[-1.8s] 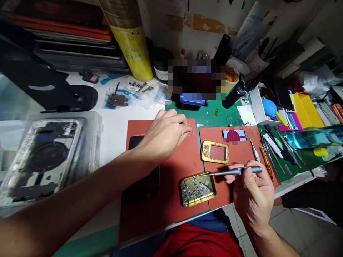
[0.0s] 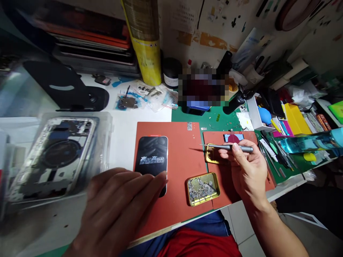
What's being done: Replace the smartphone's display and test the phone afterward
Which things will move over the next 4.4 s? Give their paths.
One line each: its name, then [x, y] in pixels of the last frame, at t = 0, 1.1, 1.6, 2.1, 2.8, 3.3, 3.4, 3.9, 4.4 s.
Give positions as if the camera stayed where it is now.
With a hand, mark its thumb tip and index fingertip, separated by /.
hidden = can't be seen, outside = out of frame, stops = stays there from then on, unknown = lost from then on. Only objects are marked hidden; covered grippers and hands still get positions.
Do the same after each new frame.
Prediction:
gray precision screwdriver: [229, 148] [235, 186] [268, 183] [275, 184] [251, 173] [252, 172] [252, 170] [252, 168] [248, 169]
gold tin of screws: [203, 189] [203, 189] [212, 187] [211, 188] [158, 120] [162, 112] stops
gold tin lid with window: [217, 154] [217, 154] [217, 154] [217, 154] [217, 154] [217, 154] [220, 156] [163, 108] [158, 110]
left hand: [149, 188]/[166, 177] [181, 194]/[193, 192] [207, 187]/[213, 187] [206, 198]/[210, 180] [157, 129]/[157, 111] [210, 157]/[209, 141] [217, 166]/[220, 147] [168, 120]/[174, 113] [161, 116]/[164, 111]
right hand: [234, 145]/[240, 144] [245, 181]/[250, 177] [274, 181]/[279, 180] [270, 184]/[281, 185] [249, 178]/[246, 170] [251, 176]/[248, 170] [251, 176]/[249, 170] [251, 175]/[249, 170] [248, 175]/[245, 170]

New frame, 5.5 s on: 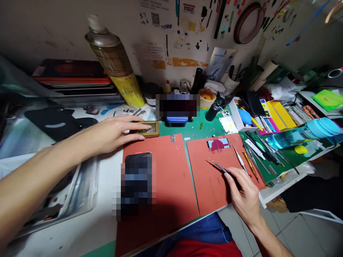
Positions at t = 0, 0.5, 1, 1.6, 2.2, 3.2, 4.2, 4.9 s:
smartphone with new display: [137, 182] [137, 182] [137, 182] [135, 186] [147, 197] [148, 171] stops
clear printed screen film: [137, 181] [137, 181] [137, 181] [136, 183] [148, 194] [149, 169] stops
left hand: [146, 136]/[150, 130] [145, 137]/[149, 126] [153, 210]/[119, 183] [152, 200]/[115, 190] [164, 215]/[121, 201] [129, 142]/[165, 149] [125, 141]/[162, 150] [129, 143]/[162, 150]
right hand: [228, 177]/[225, 172] [227, 177]/[224, 172] [229, 173]/[224, 164] [227, 171]/[226, 163] [157, 193]/[149, 200] [152, 221]/[150, 198] [170, 202]/[157, 195] [149, 219]/[153, 194]

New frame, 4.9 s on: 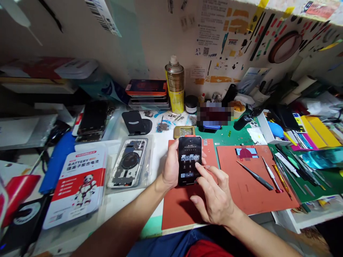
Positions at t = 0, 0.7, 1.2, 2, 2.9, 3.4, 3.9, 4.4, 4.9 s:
right hand: [196, 198]/[196, 181] [191, 195]/[194, 178] [199, 194]/[198, 184] [191, 209]/[188, 199] [202, 209]/[195, 203] [204, 194]/[198, 184] [201, 185]/[198, 176] [204, 185]/[200, 177] [196, 195]/[194, 182]

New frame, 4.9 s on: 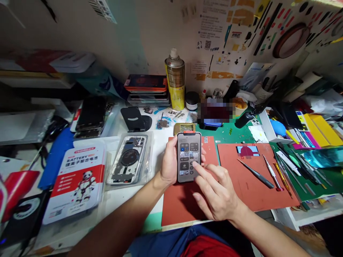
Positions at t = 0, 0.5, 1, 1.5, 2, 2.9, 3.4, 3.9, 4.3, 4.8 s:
right hand: [196, 193]/[194, 180] [194, 187]/[191, 174] [213, 183]/[205, 176] [202, 190]/[194, 180] [200, 178]/[193, 167] [205, 202]/[198, 194] [206, 205]/[200, 200] [204, 187]/[199, 180] [198, 180]/[194, 169] [203, 200]/[197, 192]

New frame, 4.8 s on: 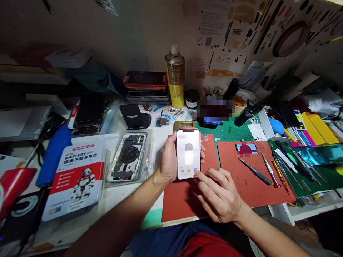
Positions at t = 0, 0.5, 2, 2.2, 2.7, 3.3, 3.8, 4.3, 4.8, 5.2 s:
clear printed screen film: [189, 153] [190, 155] [189, 154] [189, 154] [191, 156] [193, 156] [188, 190] [186, 197] [190, 194] [195, 160]
right hand: [202, 196]/[197, 189] [208, 173]/[202, 164] [199, 205]/[194, 196] [198, 198]/[193, 189] [208, 161]/[204, 150] [204, 161]/[197, 159] [196, 220]/[188, 213] [190, 228]/[183, 224] [204, 224]/[193, 217] [212, 173]/[204, 164]

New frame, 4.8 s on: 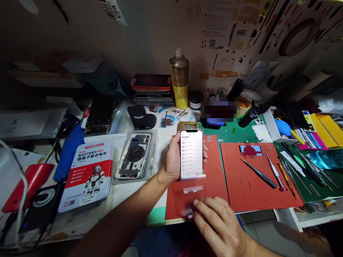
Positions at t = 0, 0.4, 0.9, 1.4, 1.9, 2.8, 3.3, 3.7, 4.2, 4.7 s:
smartphone with new display: [192, 154] [193, 155] [193, 154] [193, 154] [192, 155] [196, 160] [195, 159] [194, 157] [193, 156] [192, 153]
clear printed screen film: [193, 193] [197, 160] [193, 154] [193, 154] [192, 155] [197, 159] [198, 153] [189, 190] [186, 192] [182, 196]
left hand: [182, 131]/[204, 140] [183, 131]/[205, 142] [181, 131]/[205, 141] [181, 131]/[206, 141] [183, 132]/[206, 144] [190, 138]/[207, 140] [187, 136]/[205, 142] [185, 133]/[206, 144] stops
right hand: [206, 223]/[195, 216] [215, 173]/[206, 164] [197, 204]/[193, 195] [199, 206]/[196, 200] [195, 207]/[192, 196] [208, 150]/[203, 138] [208, 168]/[198, 162] [193, 217]/[187, 210] [179, 222]/[175, 219] [173, 226]/[169, 228]

